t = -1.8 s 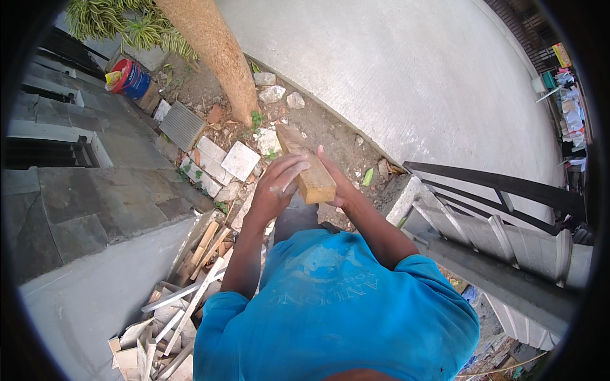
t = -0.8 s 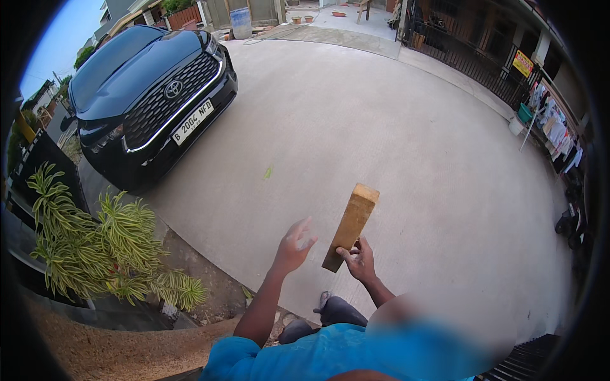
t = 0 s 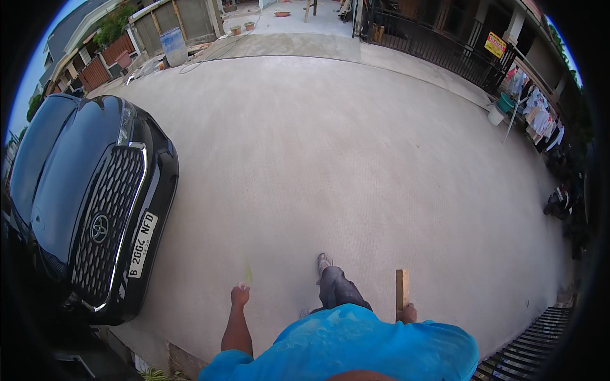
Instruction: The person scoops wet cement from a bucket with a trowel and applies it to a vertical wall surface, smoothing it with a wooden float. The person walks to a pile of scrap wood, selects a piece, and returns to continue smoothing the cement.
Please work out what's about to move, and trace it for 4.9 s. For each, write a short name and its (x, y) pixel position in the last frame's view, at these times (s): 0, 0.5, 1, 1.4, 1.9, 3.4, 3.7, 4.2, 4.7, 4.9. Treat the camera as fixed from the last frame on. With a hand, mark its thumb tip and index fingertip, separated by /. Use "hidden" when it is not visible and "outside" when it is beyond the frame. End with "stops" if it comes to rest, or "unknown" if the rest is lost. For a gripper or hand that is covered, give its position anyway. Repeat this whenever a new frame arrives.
wooden plank: (402, 297) (336, 133) (314, 100) (303, 77) (264, 43) (229, 11) (225, 8) (218, 6) (222, 18) (223, 24)
left hand: (248, 288)/(245, 285) (250, 199)/(250, 201) (230, 140)/(228, 143) (231, 87)/(231, 89) (222, 87)/(220, 90) (207, 33)/(206, 34) (208, 28)/(208, 28) (207, 8)/(206, 6) (210, 7)/(208, 0) (204, 10)/(200, 7)
right hand: (397, 309)/(406, 305) (336, 139)/(344, 135) (314, 104)/(320, 100) (301, 79)/(306, 77) (264, 43)/(268, 42) (228, 11)/(230, 11) (224, 7)/(226, 8) (218, 6)/(220, 6) (222, 17)/(225, 19) (223, 23)/(225, 24)

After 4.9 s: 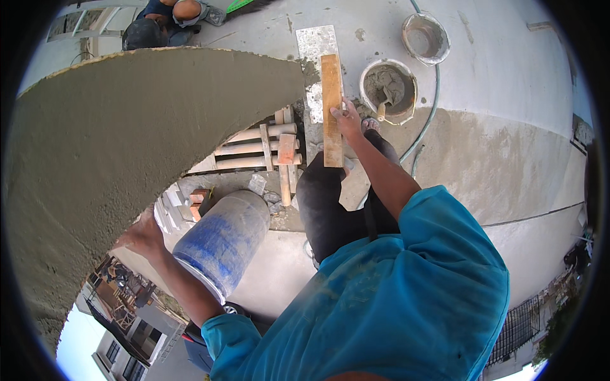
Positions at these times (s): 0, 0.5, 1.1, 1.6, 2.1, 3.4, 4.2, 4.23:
wooden plank: (332, 110) (320, 91) (303, 71) (305, 77) (306, 75) (303, 82) (326, 80) (323, 81)
left hand: (148, 195)/(109, 222) (214, 193)/(166, 211) (264, 111)/(273, 104) (265, 111)/(274, 103) (268, 110)/(273, 101) (270, 110)/(276, 97) (267, 112)/(272, 105) (266, 112)/(272, 104)
right hand: (330, 111)/(338, 99) (320, 89)/(328, 81) (303, 70)/(309, 62) (304, 76)/(310, 68) (305, 71)/(310, 64) (301, 75)/(306, 68) (323, 79)/(327, 68) (320, 79)/(326, 68)

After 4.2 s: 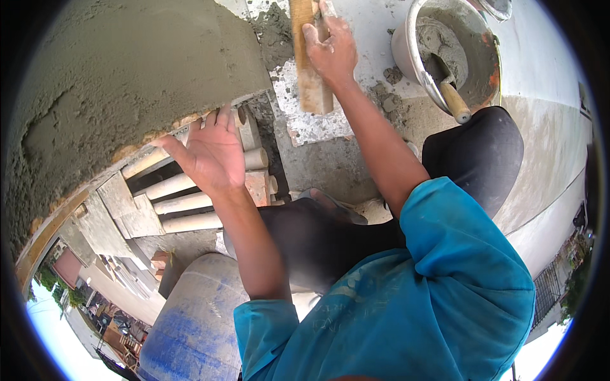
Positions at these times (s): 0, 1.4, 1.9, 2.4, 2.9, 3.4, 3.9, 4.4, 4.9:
wooden plank: (309, 46) (267, 52) (270, 49) (272, 62) (258, 46) (259, 34) (253, 64) (250, 70) (247, 63)
left hand: (156, 147)/(196, 115) (156, 142)/(195, 105) (155, 139)/(195, 106) (156, 142)/(195, 107) (159, 139)/(196, 101) (159, 137)/(200, 102) (167, 139)/(202, 101) (104, 181)/(160, 125) (105, 180)/(155, 119)
right hand: (303, 40)/(313, 16) (265, 41)/(273, 24) (269, 42)/(277, 26) (271, 53)/(279, 38) (259, 35)/(269, 18) (257, 25)/(267, 12) (252, 43)/(264, 22) (246, 49)/(258, 28) (242, 40)/(257, 19)

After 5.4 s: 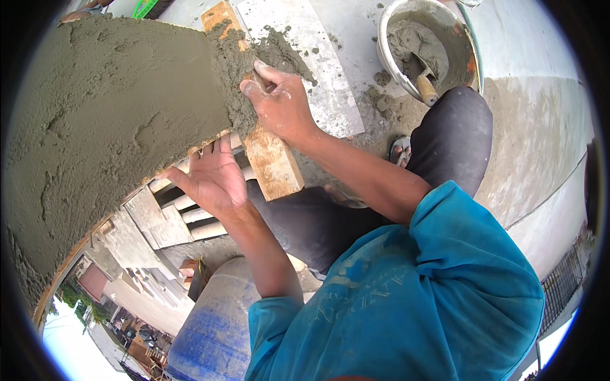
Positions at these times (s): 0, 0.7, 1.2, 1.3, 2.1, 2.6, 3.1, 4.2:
wooden plank: (253, 100) (268, 70) (259, 72) (256, 80) (252, 113) (242, 89) (288, 89) (248, 73)
left hand: (162, 176)/(192, 137) (143, 182)/(177, 147) (148, 185)/(174, 150) (148, 185)/(173, 148) (151, 179)/(181, 146) (154, 175)/(181, 144) (151, 182)/(181, 149) (140, 185)/(171, 151)
right hand: (249, 86)/(258, 66) (265, 60)/(271, 46) (253, 60)/(261, 44) (250, 62)/(260, 44) (245, 94)/(255, 68) (236, 68)/(246, 46) (278, 72)/(281, 44) (239, 53)/(251, 33)

